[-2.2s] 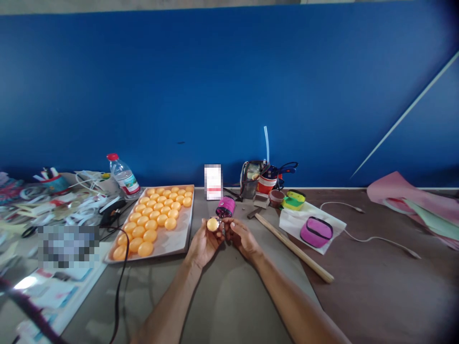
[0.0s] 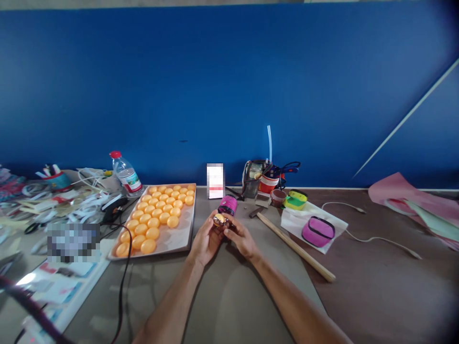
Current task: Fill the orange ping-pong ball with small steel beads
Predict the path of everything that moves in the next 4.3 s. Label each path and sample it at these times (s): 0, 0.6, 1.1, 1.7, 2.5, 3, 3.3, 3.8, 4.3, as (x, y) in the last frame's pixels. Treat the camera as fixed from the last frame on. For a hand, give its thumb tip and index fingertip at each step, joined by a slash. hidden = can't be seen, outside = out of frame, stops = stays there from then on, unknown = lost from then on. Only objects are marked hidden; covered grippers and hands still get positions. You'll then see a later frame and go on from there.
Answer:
left hand: (215, 219)/(217, 210) (219, 223)/(220, 213) (219, 223)/(221, 215) (218, 222)/(220, 216) (223, 226)/(221, 220) (221, 225)/(219, 222) (220, 224)/(219, 219) (222, 223)/(226, 219) (217, 220)/(220, 217)
right hand: (225, 230)/(223, 216) (226, 230)/(222, 220) (226, 229)/(226, 220) (226, 231)/(225, 220) (226, 231)/(227, 218) (225, 230)/(223, 219) (224, 232)/(222, 220) (226, 231)/(221, 220) (235, 220)/(230, 219)

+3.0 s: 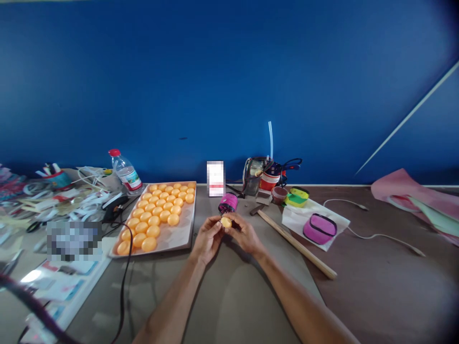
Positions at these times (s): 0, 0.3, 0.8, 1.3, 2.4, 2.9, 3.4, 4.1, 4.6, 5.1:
orange ping-pong ball with opening: (226, 223) (225, 224) (225, 223) (221, 224) (215, 220) (217, 218) (221, 220) stops
left hand: (221, 223)/(219, 220) (221, 221)/(220, 217) (222, 221)/(226, 217) (218, 218)/(221, 215) (213, 217)/(213, 212) (215, 217)/(215, 212) (218, 217)/(222, 219) (218, 218)/(223, 220) (220, 219)/(223, 221) (221, 220)/(222, 221)
right hand: (226, 228)/(223, 217) (225, 230)/(222, 218) (226, 229)/(222, 218) (235, 218)/(231, 217) (236, 222)/(231, 223) (233, 217)/(232, 218) (229, 223)/(229, 222) (226, 225)/(227, 225) stops

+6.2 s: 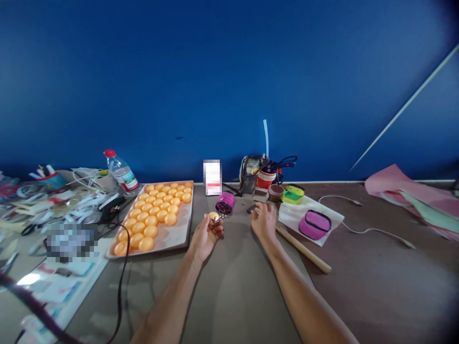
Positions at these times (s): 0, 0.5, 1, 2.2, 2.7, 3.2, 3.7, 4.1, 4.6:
left hand: (208, 214)/(216, 218) (207, 214)/(216, 218) (217, 220)/(216, 216) (212, 214)/(217, 217) (216, 217)/(218, 212) (220, 218)/(222, 218) stops
right hand: (255, 212)/(255, 205) (255, 216)/(257, 209) (255, 214)/(255, 205) (233, 218)/(229, 218) (232, 217)/(233, 214) (229, 218)/(230, 217) (226, 220)/(227, 222) stops

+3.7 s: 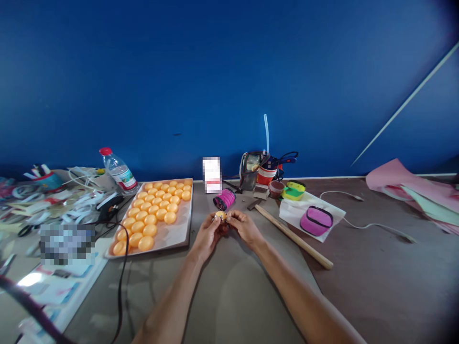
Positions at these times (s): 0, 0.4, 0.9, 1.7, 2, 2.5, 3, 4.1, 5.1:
orange ping-pong ball with opening: (220, 217) (220, 216) (220, 217) (219, 217) (220, 218) (219, 218) (219, 216) (210, 212) (207, 215)
wooden-handled hammer: (290, 234) (290, 234) (290, 234) (290, 234) (290, 234) (290, 234) (290, 234) (290, 236) (245, 230)
left hand: (221, 217)/(223, 216) (221, 217)/(222, 216) (221, 218)/(221, 216) (221, 220)/(220, 216) (221, 221)/(220, 217) (222, 221)/(219, 217) (219, 216)/(222, 216) (207, 212)/(212, 211) (200, 210)/(208, 216)
right hand: (226, 218)/(228, 220) (225, 220)/(227, 221) (225, 220)/(227, 221) (224, 219)/(229, 221) (225, 219)/(229, 220) (223, 220)/(228, 221) (232, 214)/(232, 216) (264, 213)/(263, 211) (228, 224)/(222, 219)

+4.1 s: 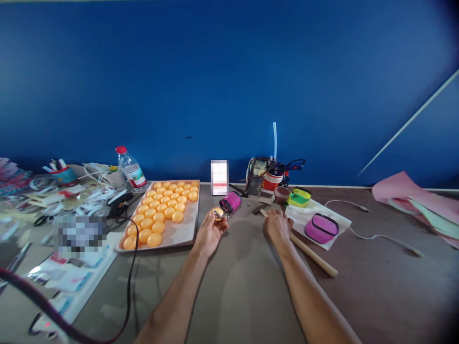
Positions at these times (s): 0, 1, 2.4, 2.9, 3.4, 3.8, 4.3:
wooden-handled hammer: (296, 241) (255, 231) (255, 226) (250, 226) stops
right hand: (269, 217)/(268, 216) (234, 225)/(229, 220) (233, 224)/(230, 220) (232, 224)/(229, 221) (233, 225)/(229, 222) (236, 224)/(231, 219) (232, 225)/(228, 224)

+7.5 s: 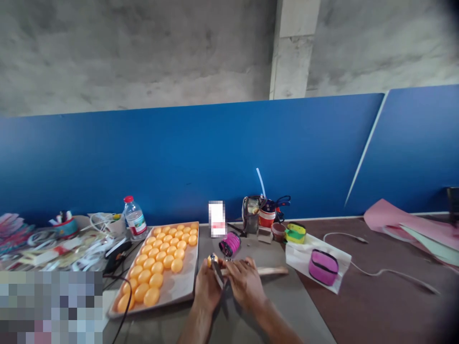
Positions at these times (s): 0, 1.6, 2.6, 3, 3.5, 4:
wooden-handled hammer: (251, 272) (253, 275) (252, 273) (254, 274) (265, 267) (280, 265)
right hand: (233, 273)/(225, 268) (232, 276)/(225, 271) (233, 275)/(227, 271) (233, 275)/(227, 272) (243, 267)/(237, 264) (259, 269)/(254, 269)

